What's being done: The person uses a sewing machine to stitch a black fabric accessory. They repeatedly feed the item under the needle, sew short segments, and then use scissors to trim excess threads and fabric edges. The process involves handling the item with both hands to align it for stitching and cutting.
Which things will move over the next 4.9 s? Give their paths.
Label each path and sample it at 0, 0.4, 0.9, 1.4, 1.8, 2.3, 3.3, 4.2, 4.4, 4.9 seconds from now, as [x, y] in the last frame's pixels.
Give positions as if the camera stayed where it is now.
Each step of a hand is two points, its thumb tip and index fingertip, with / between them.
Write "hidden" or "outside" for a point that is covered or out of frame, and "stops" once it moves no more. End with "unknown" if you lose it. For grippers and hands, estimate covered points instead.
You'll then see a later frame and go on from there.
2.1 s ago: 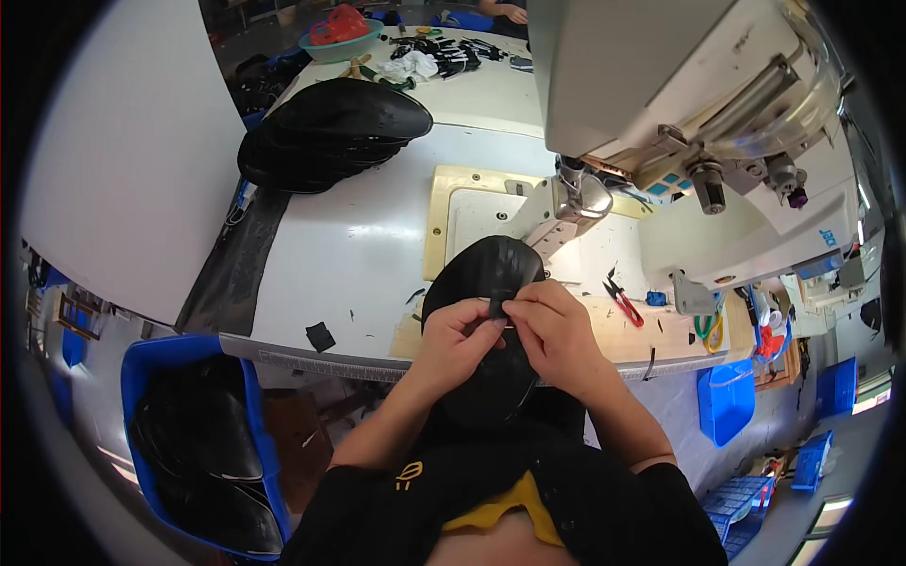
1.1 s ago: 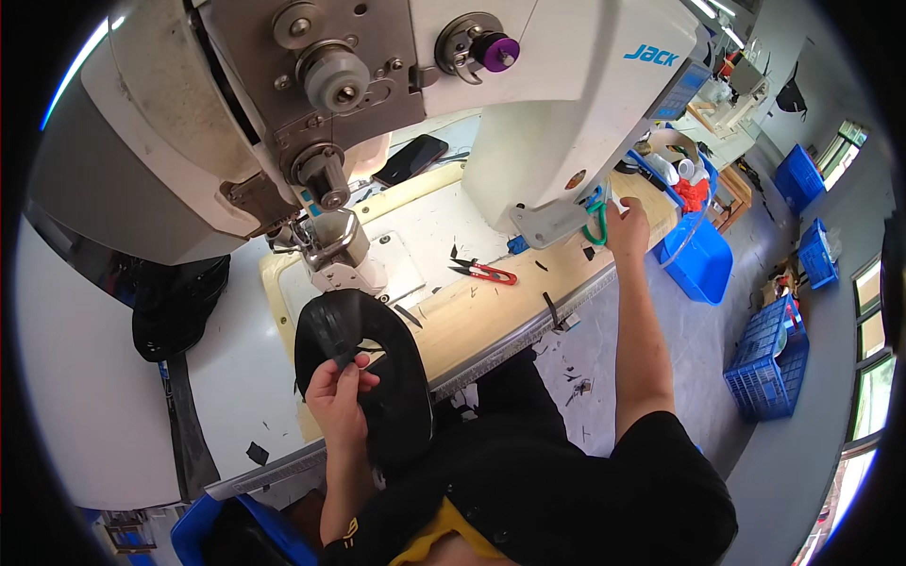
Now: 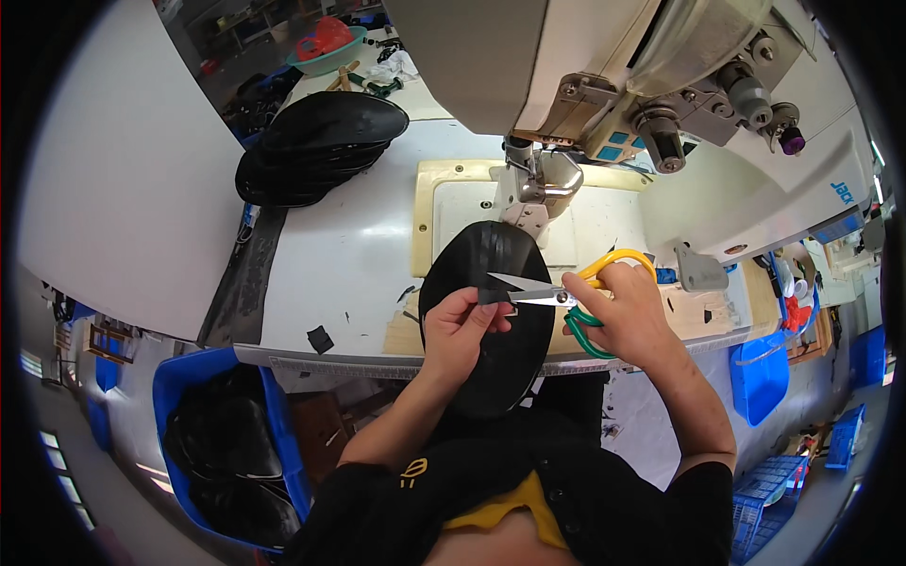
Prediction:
black leather shoe upper: [487, 318] [486, 321] [471, 335] [466, 342] [467, 343] [478, 348] [486, 353] [475, 347] [466, 346] [467, 345]
green and yellow scissors: [578, 299] [587, 296] [557, 316] [548, 332] [548, 341] [553, 343] [552, 336] [536, 333] [542, 333] [528, 344]
left hand: [492, 304]/[502, 297] [497, 309]/[498, 299] [457, 293]/[461, 273] [414, 322]/[407, 298] [432, 338]/[426, 309] [471, 366]/[473, 338] [467, 352]/[467, 330] [448, 345]/[443, 315] [433, 335]/[423, 309] [436, 335]/[415, 311]
right hand: [578, 322]/[569, 281] [593, 318]/[577, 277] [544, 346]/[554, 291] [538, 368]/[537, 308] [549, 373]/[542, 319] [560, 373]/[541, 322] [561, 364]/[548, 312] [537, 364]/[527, 311] [532, 382]/[531, 316] [525, 383]/[517, 325]

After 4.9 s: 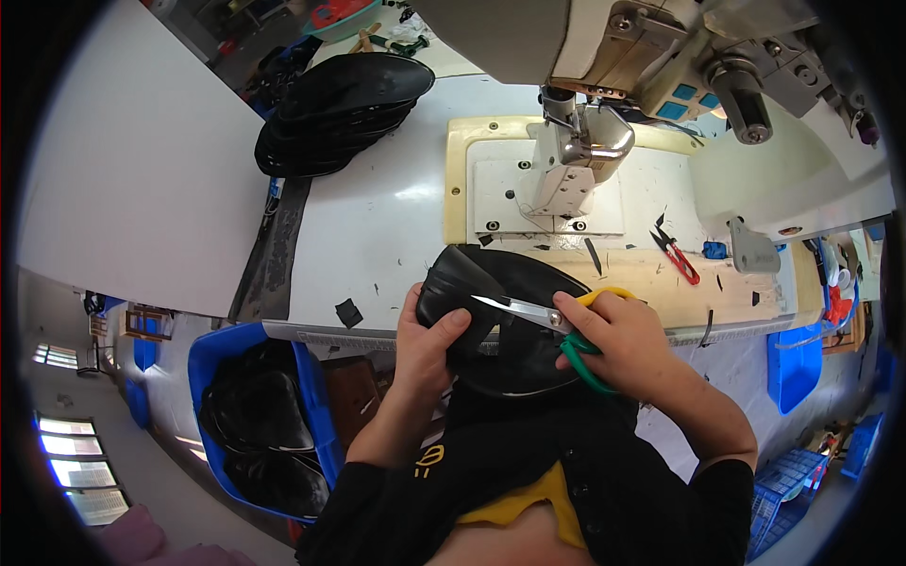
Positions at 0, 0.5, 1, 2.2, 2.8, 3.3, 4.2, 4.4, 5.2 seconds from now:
black leather shoe upper: [503, 321] [521, 325] [513, 325] [482, 301] [379, 57] [356, 85] [352, 93] stops
green and yellow scissors: [569, 325] [578, 331] [591, 316] [585, 332] [658, 314] [738, 342] [775, 282] stops
left hand: [468, 311]/[447, 283] [505, 347]/[487, 321] [482, 322]/[461, 292] [414, 259]/[422, 231] [308, 65]/[303, 67] [351, 92]/[339, 84] [418, 193]/[407, 163] [456, 226]/[453, 195] [438, 230]/[435, 208]
right hand: [564, 363]/[558, 301] [571, 367]/[559, 304] [580, 349]/[578, 283] [578, 357]/[578, 313] [641, 338]/[661, 293] [728, 342]/[759, 327] [788, 281]/[790, 285] [678, 235]/[675, 232] [533, 53]/[546, 37]

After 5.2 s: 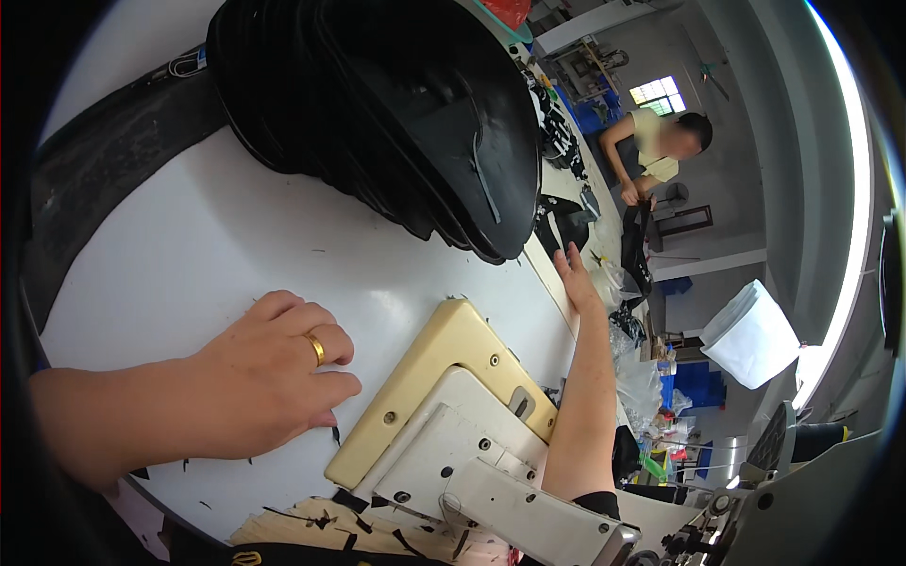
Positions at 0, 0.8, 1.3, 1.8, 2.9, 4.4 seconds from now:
black shoe upper with flower ornaments: [562, 224] [562, 239] [650, 307] outside outside outside
left hand: [327, 425]/[345, 394] [328, 427]/[342, 395] [330, 406]/[346, 377] [384, 523]/[415, 475] outside [537, 553]/[576, 564]
right hand: [554, 252]/[572, 245] [549, 258]/[569, 248] [660, 320]/[676, 316] outside outside [587, 550]/[620, 540]

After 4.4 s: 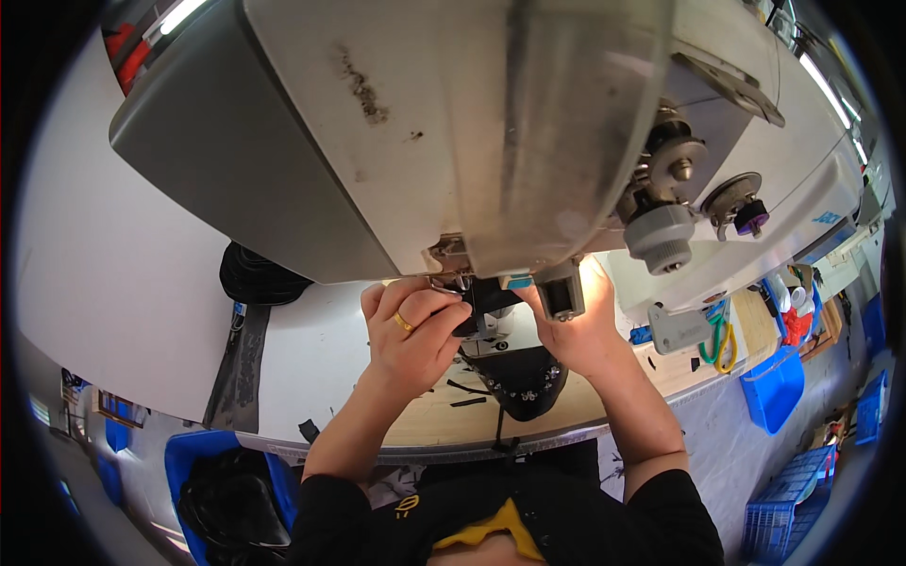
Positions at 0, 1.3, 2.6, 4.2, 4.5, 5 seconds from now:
black shoe upper with flower ornaments: [510, 351] [503, 345] [487, 327] [468, 317] [477, 287] [461, 281]
left hand: [450, 325]/[462, 313] [432, 273]/[428, 259] [448, 291]/[450, 278] [438, 318]/[458, 304] [427, 289]/[434, 271] [439, 300]/[437, 268]
right hand: [537, 302]/[518, 274] [534, 275]/[529, 274] [859, 206]/[861, 191] [492, 345]/[476, 313] [503, 298]/[488, 277] [486, 282]/[485, 259]

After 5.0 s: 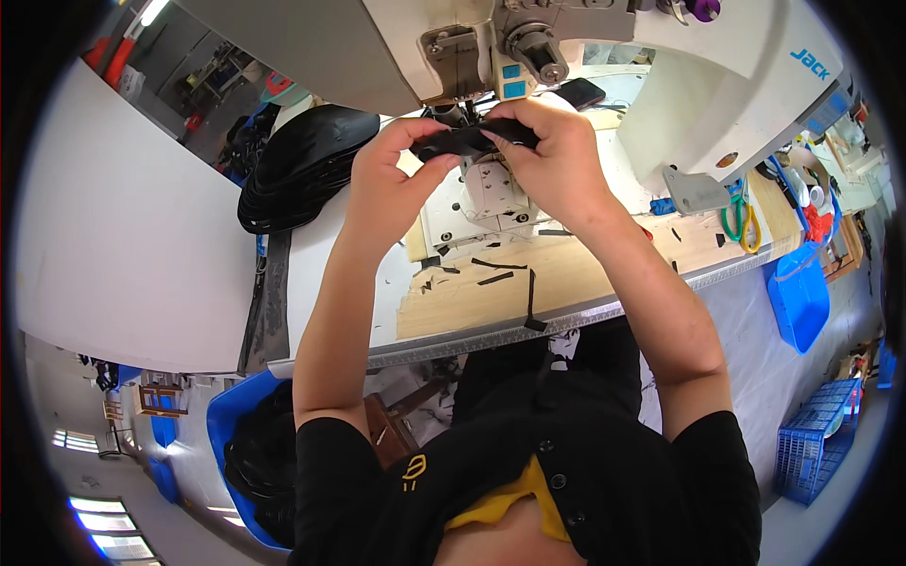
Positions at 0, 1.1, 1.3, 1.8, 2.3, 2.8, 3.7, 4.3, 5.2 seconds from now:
black shoe upper with flower ornaments: [470, 139] [485, 173] [482, 182] [473, 181] [477, 181] [480, 181] [487, 164] [494, 158] [492, 142]
left hand: [451, 160]/[445, 130] [429, 162]/[441, 154] [440, 175]/[450, 157] [459, 175]/[466, 156] [459, 166]/[466, 151] [457, 161]/[461, 146] [473, 206]/[482, 188] [467, 189]/[482, 168] [462, 163]/[464, 156]
right hand: [494, 136]/[491, 116] [473, 253]/[460, 215] [501, 204]/[497, 177] [506, 161]/[496, 145] [509, 160]/[502, 142] [506, 166]/[504, 153] [533, 195]/[511, 165] [539, 175]/[515, 153] [546, 146]/[519, 133]

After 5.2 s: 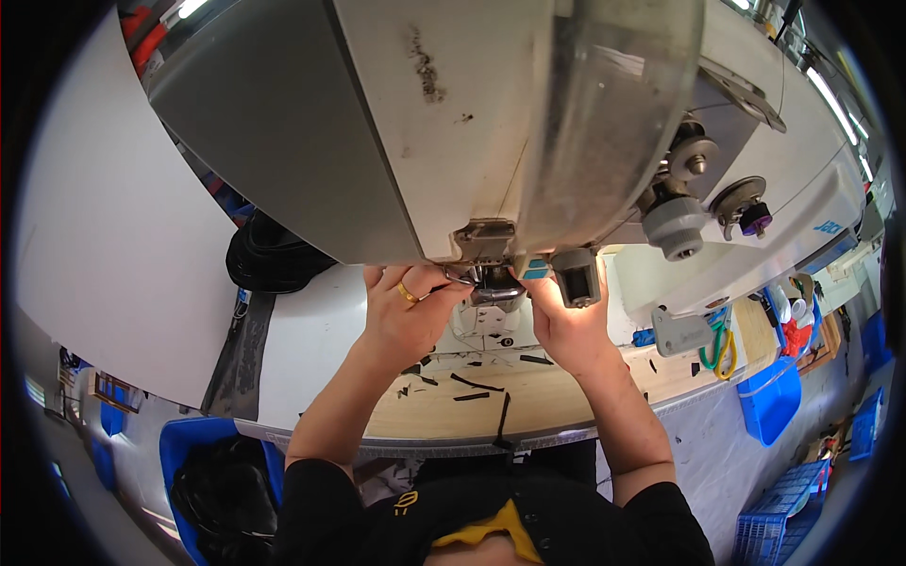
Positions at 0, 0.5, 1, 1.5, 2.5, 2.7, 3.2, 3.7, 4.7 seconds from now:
green and yellow scissors: [719, 347] [719, 347] [719, 347] [717, 338] [408, 372] [391, 397] [399, 386] [399, 385] [513, 381]
black shoe upper with flower ornaments: [491, 276] [419, 264] [355, 254] [385, 371] [386, 412] [388, 414] [392, 412] stops
left hand: [458, 292]/[462, 289] [439, 265]/[446, 247] [305, 228]/[315, 226] [361, 360]/[348, 339] [382, 431]/[371, 404] [372, 434]/[366, 410] [377, 439]/[374, 416] [374, 437]/[372, 414] [364, 422]/[364, 404]
right hand: [543, 285]/[520, 272] [552, 294]/[534, 266] [743, 346]/[746, 338] [718, 330]/[733, 318] [390, 406]/[396, 357] [378, 424]/[382, 375] [387, 418]/[388, 367] [387, 417]/[391, 365] [548, 385]/[536, 350]

